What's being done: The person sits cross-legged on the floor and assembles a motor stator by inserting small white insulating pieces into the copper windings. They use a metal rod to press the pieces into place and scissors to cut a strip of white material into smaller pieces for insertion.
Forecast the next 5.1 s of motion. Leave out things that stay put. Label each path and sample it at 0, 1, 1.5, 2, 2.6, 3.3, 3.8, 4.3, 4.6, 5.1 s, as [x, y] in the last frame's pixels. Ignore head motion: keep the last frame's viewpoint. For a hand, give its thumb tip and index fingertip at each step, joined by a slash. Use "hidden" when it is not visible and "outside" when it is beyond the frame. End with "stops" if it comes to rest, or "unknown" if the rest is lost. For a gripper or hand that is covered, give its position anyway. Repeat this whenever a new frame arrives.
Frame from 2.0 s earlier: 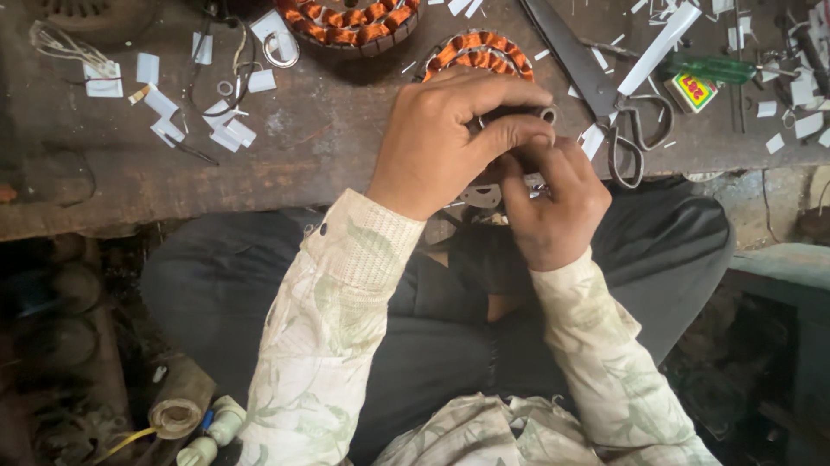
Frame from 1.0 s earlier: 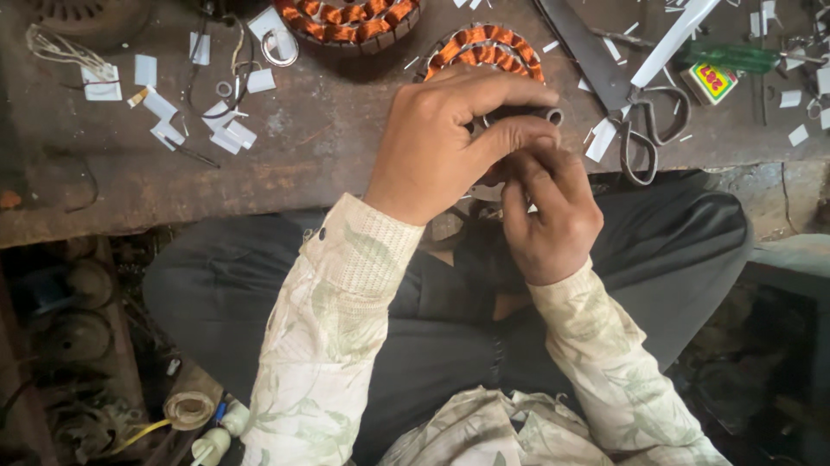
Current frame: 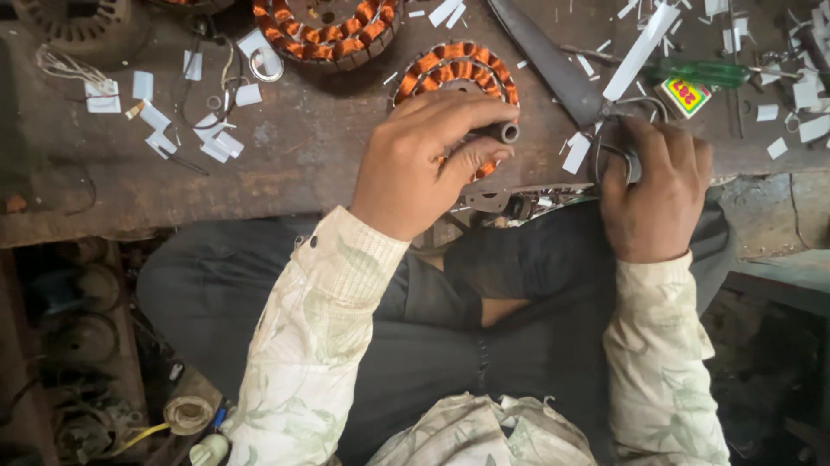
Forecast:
copper-wound stator with shaft: [454, 111] [465, 87] stops
large metal scissors: [586, 106] [683, 214] [637, 268] [640, 230] [618, 229] [621, 229] [649, 158] [614, 73] [602, 76] [602, 76]
long white insulation strip: [641, 53] [610, 97] [736, 63] [723, 133] outside stops
small white insulation piece: hidden hidden hidden hidden [630, 142] [622, 147] [629, 233] [585, 233] [557, 234] hidden
left hand: [507, 148]/[509, 107] [574, 200]/[582, 179] [669, 141]/[660, 122] [638, 159]/[637, 141] [623, 145]/[623, 123] [620, 150]/[615, 133] [620, 238]/[639, 217] [598, 283]/[605, 271] [549, 235]/[552, 221] [478, 20]/outside
right hand: [621, 164]/[627, 126] [621, 265]/[698, 221] [617, 319]/[597, 263] [589, 304]/[582, 230] [568, 285]/[567, 228] [581, 290]/[573, 230] [606, 201]/[667, 173] [617, 139]/[643, 98] [564, 250]/[570, 235] [519, 138]/[532, 118]

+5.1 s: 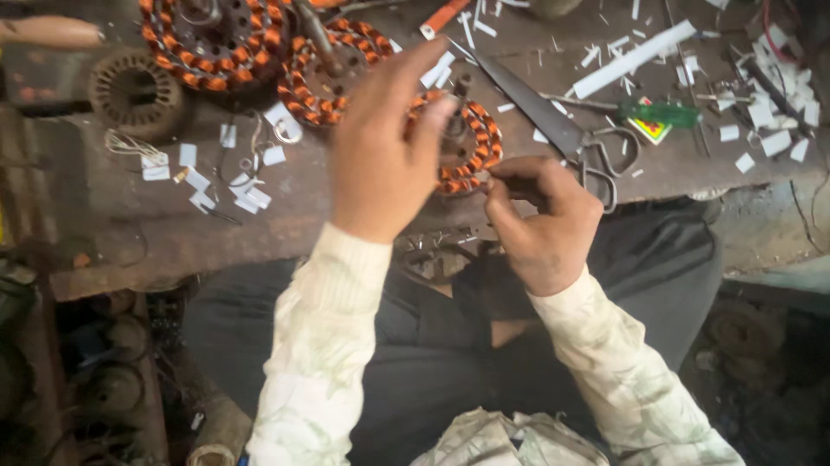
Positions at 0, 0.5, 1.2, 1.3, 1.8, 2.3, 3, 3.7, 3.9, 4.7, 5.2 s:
copper-wound stator with shaft: [453, 142] [450, 149] [448, 147] [445, 151] [443, 150] [443, 150] [452, 154] [448, 154] [445, 157] [461, 160] [461, 160]
yellow-green matchbox: [650, 127] [650, 127] [650, 127] [650, 127] [650, 127] [650, 127] [650, 127] [642, 121] [647, 120] [693, 211] [557, 306]
left hand: [443, 103]/[440, 66] [482, 177]/[508, 150] [489, 174]/[507, 148] [487, 173]/[504, 148] [484, 173]/[501, 149] [413, 130]/[423, 99] [483, 174]/[488, 147] [443, 179]/[461, 147] [438, 196]/[442, 152] [446, 266]/[439, 269] [482, 387]/[460, 383]
right hand: [496, 185]/[504, 169] [500, 190]/[510, 178] [484, 203]/[490, 188] [487, 199]/[491, 182] [486, 209]/[483, 194] [534, 170]/[535, 125] [677, 160]/[674, 153] [620, 133]/[661, 116] [620, 137]/[665, 116] [726, 211]/[727, 199] [590, 301]/[597, 265]

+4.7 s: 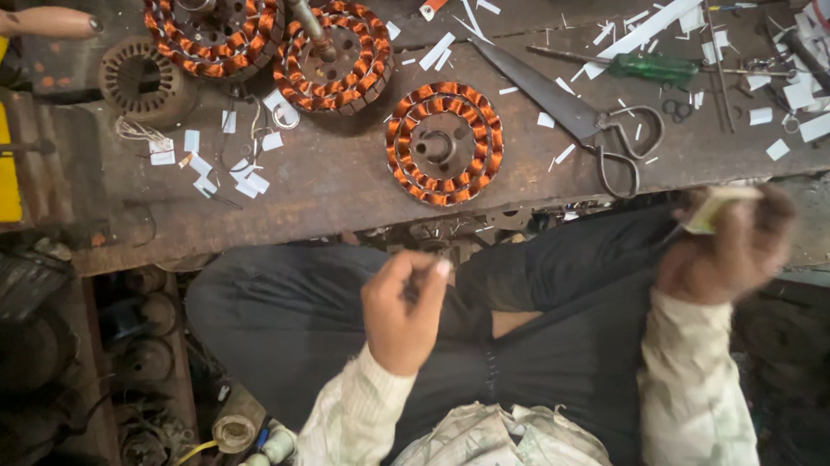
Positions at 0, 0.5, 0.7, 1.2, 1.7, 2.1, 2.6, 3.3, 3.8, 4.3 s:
yellow-green matchbox: [717, 210] [562, 309] [577, 321] [550, 260] [537, 248] [520, 281] [540, 393] [511, 376] [498, 359] [505, 345]
matchstick: hidden hidden hidden hidden hidden hidden hidden [556, 460] [555, 404] [551, 400]
left hand: [444, 264]/[438, 267] [479, 386]/[457, 382] [468, 382]/[444, 365] [539, 267]/[516, 233] [519, 254]/[509, 232] [518, 283]/[498, 268] [549, 422]/[532, 401] [517, 414]/[512, 345] [502, 396]/[498, 326] [510, 379]/[496, 331]
right hand: [754, 212]/[756, 199] [595, 305]/[605, 267] [573, 342]/[601, 303] [552, 259]/[591, 255] [551, 269]/[592, 257] [558, 308]/[573, 292] [579, 425]/[586, 408] [557, 460]/[560, 450] [569, 422]/[555, 379] [575, 404]/[601, 398]

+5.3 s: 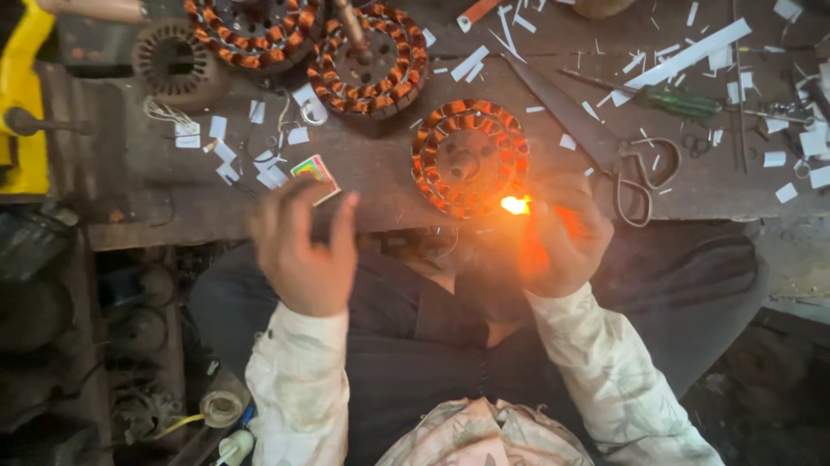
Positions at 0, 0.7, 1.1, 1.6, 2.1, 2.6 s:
matchstick: [521, 205] [485, 200] [478, 201] [474, 202] [474, 207] [472, 213]
left hand: [362, 203]/[335, 187] [456, 240]/[453, 230] [424, 246]/[437, 217] [409, 249]/[417, 203] stops
right hand: [535, 205]/[534, 199] [504, 201]/[506, 189] [494, 207]/[500, 194] [490, 210]/[497, 197] [492, 211]/[496, 202] [490, 218]/[494, 206]

